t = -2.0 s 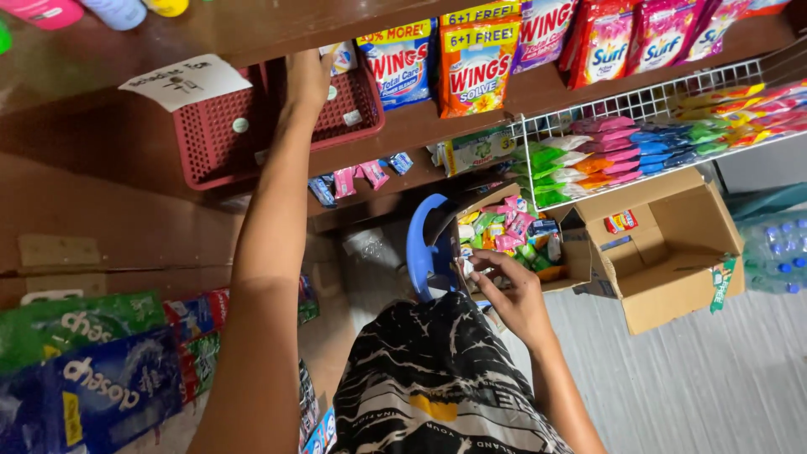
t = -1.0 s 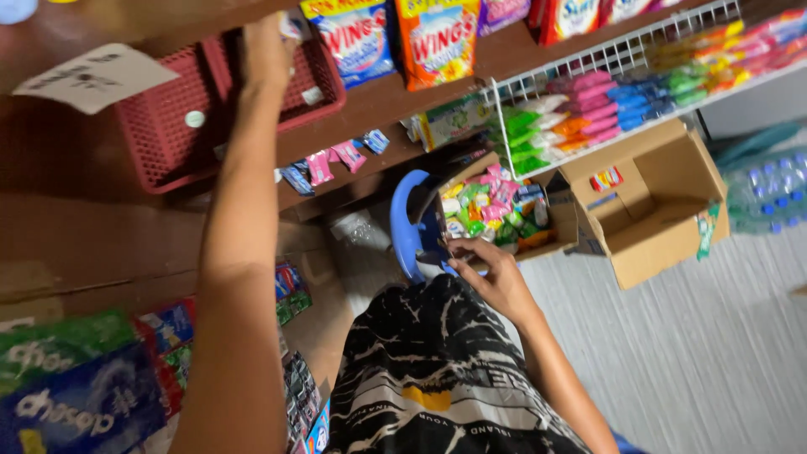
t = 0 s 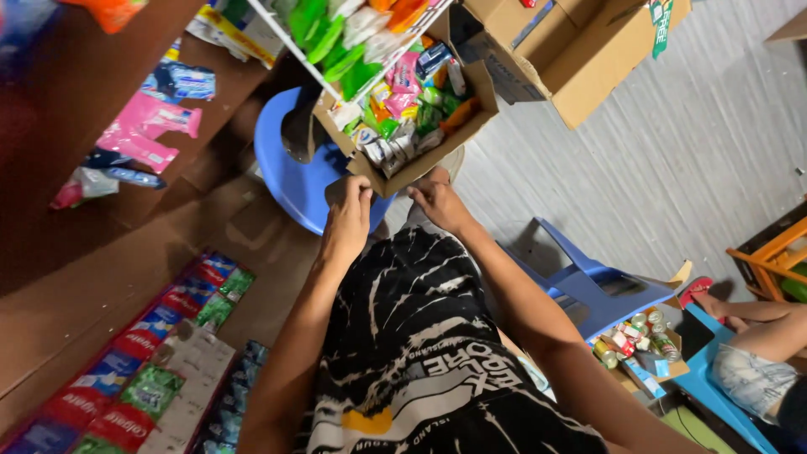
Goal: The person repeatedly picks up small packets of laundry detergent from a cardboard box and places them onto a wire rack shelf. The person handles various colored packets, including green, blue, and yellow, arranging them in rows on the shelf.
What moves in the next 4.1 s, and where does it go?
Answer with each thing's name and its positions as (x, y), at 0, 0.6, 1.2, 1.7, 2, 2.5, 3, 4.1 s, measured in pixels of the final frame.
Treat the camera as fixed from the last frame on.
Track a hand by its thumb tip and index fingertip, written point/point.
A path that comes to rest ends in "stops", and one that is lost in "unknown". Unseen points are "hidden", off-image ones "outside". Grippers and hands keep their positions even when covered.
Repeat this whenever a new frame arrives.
left hand: (368, 188)/(366, 187) (369, 204)/(362, 179) (362, 208)/(352, 188) (358, 210)/(348, 189) (359, 213)/(350, 191) (359, 216)/(352, 195) (355, 217)/(348, 197) (343, 224)/(335, 205)
right hand: (413, 193)/(410, 189) (403, 126)/(407, 105) (412, 122)/(425, 99) (419, 125)/(425, 102) (377, 83)/(379, 69) (361, 176)/(360, 151) (391, 157)/(384, 151) (424, 137)/(430, 134)

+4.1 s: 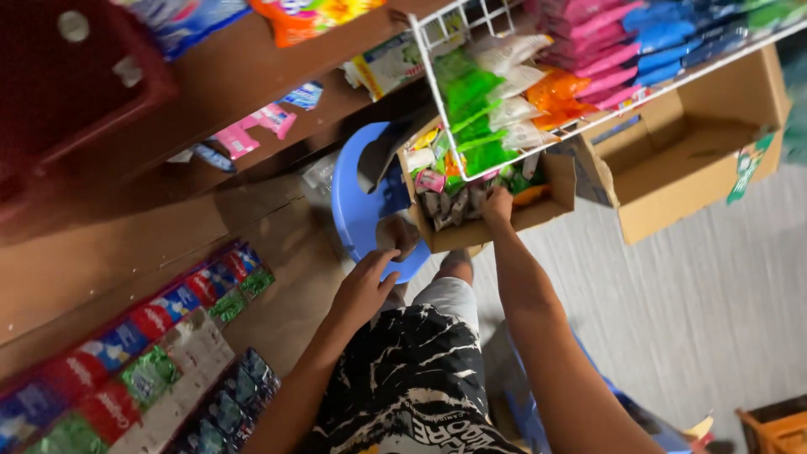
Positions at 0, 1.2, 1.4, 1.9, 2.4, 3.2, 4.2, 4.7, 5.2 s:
white Bioderm soap packet: hidden (430, 286) (429, 282) (210, 226) hidden hidden hidden hidden hidden
left hand: (398, 274)/(395, 252) (394, 266)/(418, 230) (379, 273)/(411, 227) (219, 253)/(181, 202) unknown
right hand: (480, 195)/(486, 193) (461, 290)/(453, 267) (471, 277)/(469, 277) (430, 280)/(431, 262) (388, 284)/(381, 275) (396, 298)/(390, 291) (474, 244)/(476, 225) (486, 268)/(487, 250) (486, 267)/(483, 248)

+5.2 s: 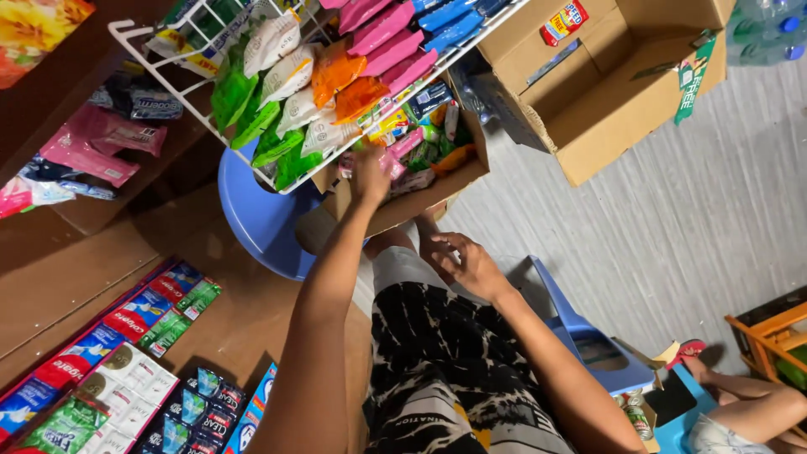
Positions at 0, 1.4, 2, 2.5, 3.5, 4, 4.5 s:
white and yellow soap box: hidden hidden (356, 160) (453, 319) outside outside outside
left hand: (390, 164)/(383, 157) (371, 118)/(369, 108) (356, 166)/(347, 153) (419, 309)/(408, 280) outside outside outside
right hand: (439, 259)/(434, 239) (447, 269)/(437, 249) (442, 274)/(434, 255) (448, 316)/(434, 273) (251, 453)/(221, 433) outside/(171, 435) (246, 437)/(214, 408)

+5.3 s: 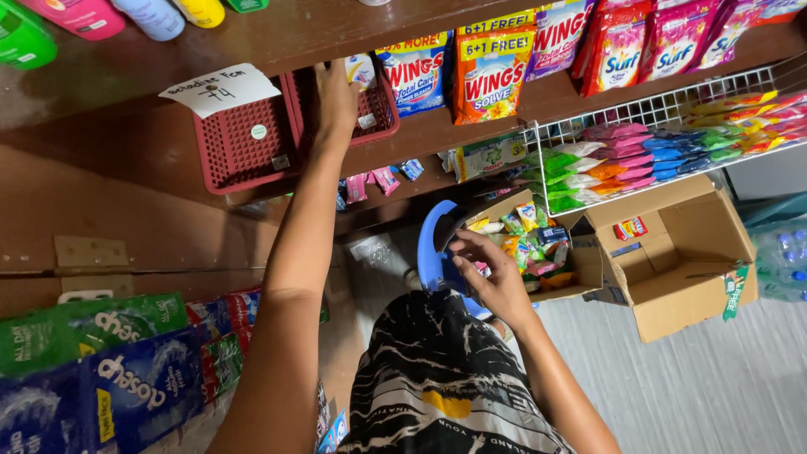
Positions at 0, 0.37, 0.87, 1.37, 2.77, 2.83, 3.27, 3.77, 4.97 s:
left hand: (360, 85)/(341, 42) (365, 85)/(354, 46) (459, 159)/(456, 131) (549, 313)/(545, 305) (486, 236)/(497, 235) (479, 230)/(494, 229) (481, 242)/(485, 236) (494, 246)/(487, 241) (498, 275)/(500, 263)
right hand: (458, 263)/(458, 235) (469, 269)/(470, 245) (525, 304)/(524, 287) (538, 314)/(535, 306) (530, 298)/(534, 274) (530, 299)/(535, 275) (527, 300)/(532, 275) (525, 303)/(531, 279) (522, 299)/(531, 287)

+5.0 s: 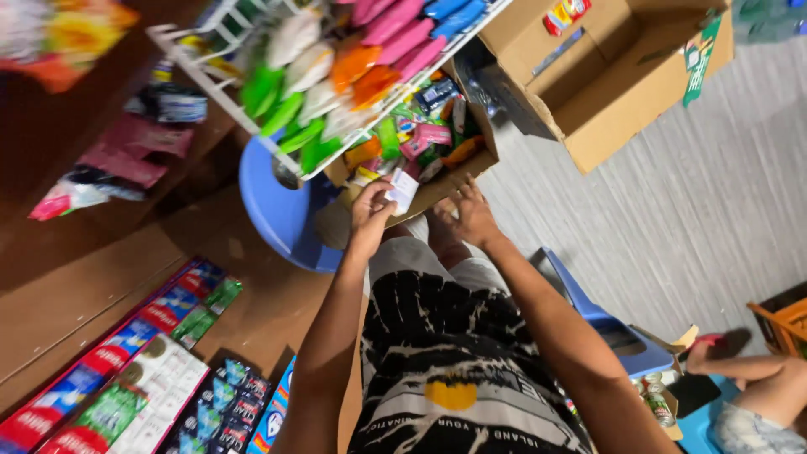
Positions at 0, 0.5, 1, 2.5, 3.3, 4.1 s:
white and yellow soap box: (401, 190) (411, 237) (302, 275) outside hidden hidden
left hand: (396, 206)/(392, 191) (391, 252)/(393, 227) (267, 331)/(240, 301) outside (389, 236)/(385, 226) (430, 195)/(429, 193)
right hand: (437, 217)/(444, 197) (427, 247)/(416, 220) (323, 288)/(309, 244) (289, 314)/(273, 279) (455, 236)/(457, 234) (453, 252)/(444, 215)

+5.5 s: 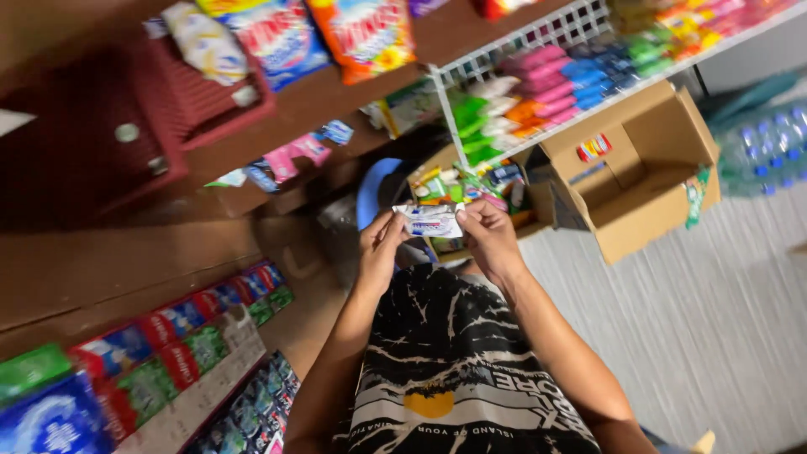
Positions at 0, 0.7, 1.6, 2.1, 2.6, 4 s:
white Bioderm soap packet: (430, 222) (226, 127) hidden hidden hidden hidden
left hand: (401, 218)/(410, 212) (242, 145)/(218, 120) (155, 39)/(142, 35) (130, 22)/(120, 13) (153, 46)/(118, 26) (462, 249)/(457, 241)
right hand: (461, 213)/(463, 216) (350, 204)/(349, 185) (356, 228)/(354, 212) (352, 236)/(348, 221) (386, 237)/(385, 223) (498, 221)/(501, 209)

